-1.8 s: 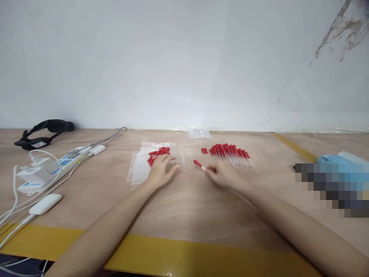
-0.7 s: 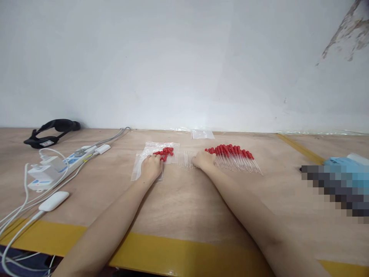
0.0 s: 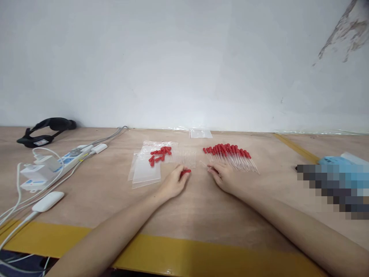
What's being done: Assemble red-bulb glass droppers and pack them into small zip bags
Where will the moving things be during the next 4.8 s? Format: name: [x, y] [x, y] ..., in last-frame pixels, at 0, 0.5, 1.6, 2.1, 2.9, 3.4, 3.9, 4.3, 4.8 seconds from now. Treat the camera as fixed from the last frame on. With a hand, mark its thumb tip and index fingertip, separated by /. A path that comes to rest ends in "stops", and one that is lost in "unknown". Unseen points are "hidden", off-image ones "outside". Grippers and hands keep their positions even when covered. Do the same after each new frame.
red rubber bulb: [186, 171] [190, 175] [191, 182] [207, 153] hidden hidden hidden hidden hidden
clear glass dropper tube: [208, 166] [201, 176] [201, 182] [212, 159] hidden hidden hidden hidden hidden
red rubber bulb: hidden hidden hidden hidden [151, 159] [174, 166] [189, 175] [189, 175] [190, 179]
clear glass dropper tube: hidden hidden hidden hidden hidden hidden [206, 174] [200, 178] [200, 179]
left hand: [187, 172]/[189, 172] [194, 178]/[193, 176] [196, 184]/[196, 183] [169, 162]/[168, 158] [154, 161]/[152, 158] [172, 168]/[175, 166] [192, 177]/[192, 176] [192, 176]/[192, 177] [195, 181]/[195, 182]
right hand: [210, 170]/[207, 167] [207, 181]/[204, 181] [204, 181]/[203, 187] [213, 160]/[215, 166] [203, 156]/[206, 158] [201, 157]/[204, 158] [208, 176]/[205, 174] [203, 181]/[202, 183] [204, 179]/[202, 182]

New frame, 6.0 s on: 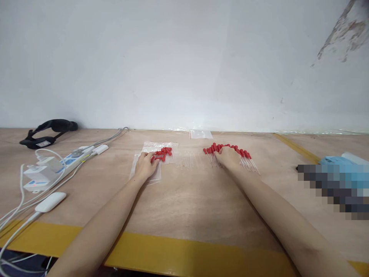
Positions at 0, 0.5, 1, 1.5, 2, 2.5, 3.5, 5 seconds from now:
red rubber bulb: hidden [157, 158] [179, 166] [189, 175] [190, 179] [190, 180] [192, 177] hidden
clear glass dropper tube: hidden hidden [202, 158] [199, 175] [199, 179] [200, 180] [201, 177] hidden
red rubber bulb: hidden hidden hidden [152, 159] [152, 159] [152, 159] [152, 159] [174, 164]
left hand: [158, 160]/[156, 154] [158, 160]/[159, 159] [181, 169]/[182, 168] [193, 178]/[192, 178] [193, 181]/[193, 182] [194, 182]/[194, 183] [188, 175]/[188, 170] [175, 166]/[178, 164]
right hand: [217, 152]/[219, 154] [199, 160]/[200, 158] [204, 159]/[201, 160] [205, 178]/[199, 176] [205, 180]/[198, 179] [205, 180]/[201, 180] [204, 174]/[204, 177] [191, 158]/[193, 160]

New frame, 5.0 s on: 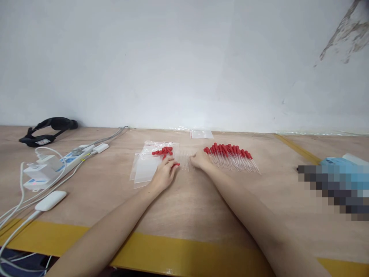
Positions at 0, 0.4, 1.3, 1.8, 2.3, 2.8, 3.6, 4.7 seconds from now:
red rubber bulb: [176, 164] [189, 174] [191, 180] [193, 181] [211, 152] hidden hidden hidden
clear glass dropper tube: hidden [204, 172] [202, 181] [201, 182] [216, 156] hidden hidden hidden
red rubber bulb: hidden hidden hidden hidden hidden hidden [156, 154] [189, 175]
left hand: [177, 165]/[179, 163] [191, 176]/[192, 175] [195, 180]/[195, 182] [196, 183]/[197, 183] [166, 160]/[166, 155] [158, 158]/[160, 152] [157, 157]/[158, 154] [190, 176]/[191, 177]
right hand: [192, 157]/[194, 159] [209, 175]/[205, 174] [205, 181]/[202, 183] [203, 181]/[201, 185] [214, 154]/[216, 160] [208, 152]/[212, 156] [192, 158]/[194, 158] [213, 175]/[211, 175]

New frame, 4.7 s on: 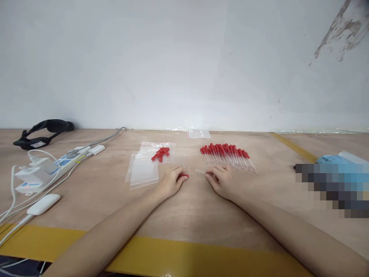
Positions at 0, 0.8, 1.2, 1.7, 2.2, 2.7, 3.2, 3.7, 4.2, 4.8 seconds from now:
red rubber bulb: [185, 176] [187, 175] [187, 180] [188, 183] [188, 184] [191, 178] hidden hidden hidden hidden
clear glass dropper tube: [204, 172] [199, 178] [199, 181] [199, 183] [199, 184] [201, 180] hidden hidden hidden hidden
left hand: [187, 177]/[187, 178] [191, 177]/[190, 177] [192, 183]/[192, 182] [194, 186]/[193, 185] [194, 187]/[193, 186] [189, 178]/[187, 170] [160, 159]/[159, 153] [161, 159]/[161, 155] [161, 159]/[163, 153] [155, 157]/[154, 155]
right hand: [209, 175]/[207, 176] [203, 181]/[201, 182] [204, 183]/[202, 185] [204, 182]/[202, 185] [203, 183]/[204, 188] [205, 179]/[203, 182] [212, 150]/[213, 155] [196, 157]/[197, 160] [184, 160]/[187, 160] [198, 161]/[198, 161]

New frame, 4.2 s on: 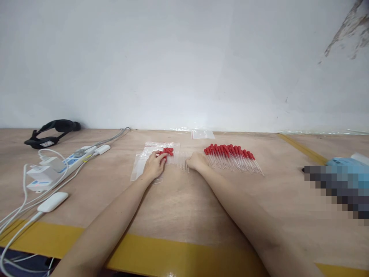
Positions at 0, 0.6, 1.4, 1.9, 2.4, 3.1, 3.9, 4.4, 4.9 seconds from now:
red rubber bulb: hidden [159, 154] [191, 177] [193, 173] [192, 171] [194, 178] stops
clear glass dropper tube: hidden [203, 158] [209, 171] [205, 173] [203, 174] [204, 179] stops
left hand: [165, 159]/[167, 153] [159, 157]/[159, 155] [193, 177]/[194, 175] [195, 174]/[196, 174] [197, 174]/[196, 174] [198, 179]/[197, 179] [197, 178]/[196, 178] [197, 178]/[197, 177] [199, 181]/[198, 181]
right hand: [188, 161]/[191, 160] [203, 161]/[203, 162] [214, 173]/[209, 172] [211, 176]/[206, 173] [207, 178]/[203, 176] [206, 182]/[204, 182] [206, 181]/[204, 182] [208, 177]/[206, 179] [206, 178]/[208, 187]

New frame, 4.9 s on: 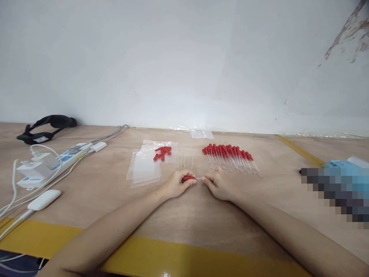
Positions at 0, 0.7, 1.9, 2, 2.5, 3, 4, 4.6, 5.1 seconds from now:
red rubber bulb: [190, 178] [196, 165] hidden hidden hidden hidden hidden hidden hidden
clear glass dropper tube: [200, 178] [207, 170] hidden hidden hidden hidden hidden hidden hidden
red rubber bulb: hidden hidden hidden hidden [175, 147] [184, 156] [189, 171] [190, 178] [188, 181]
clear glass dropper tube: hidden hidden hidden hidden [209, 159] [210, 165] [199, 173] [200, 179] [199, 180]
left hand: [196, 181]/[195, 181] [184, 170]/[183, 163] [175, 163]/[176, 158] [176, 163]/[178, 157] [176, 148]/[177, 149] [184, 159]/[184, 151] [192, 174]/[191, 171] [194, 181]/[195, 182] [194, 183]/[194, 183]
right hand: [203, 178]/[205, 187] [209, 171]/[212, 180] [196, 159]/[199, 160] [199, 159]/[201, 160] [211, 162]/[213, 164] [214, 168]/[211, 167] [203, 179]/[203, 180] [206, 180]/[205, 183] [203, 180]/[205, 185]

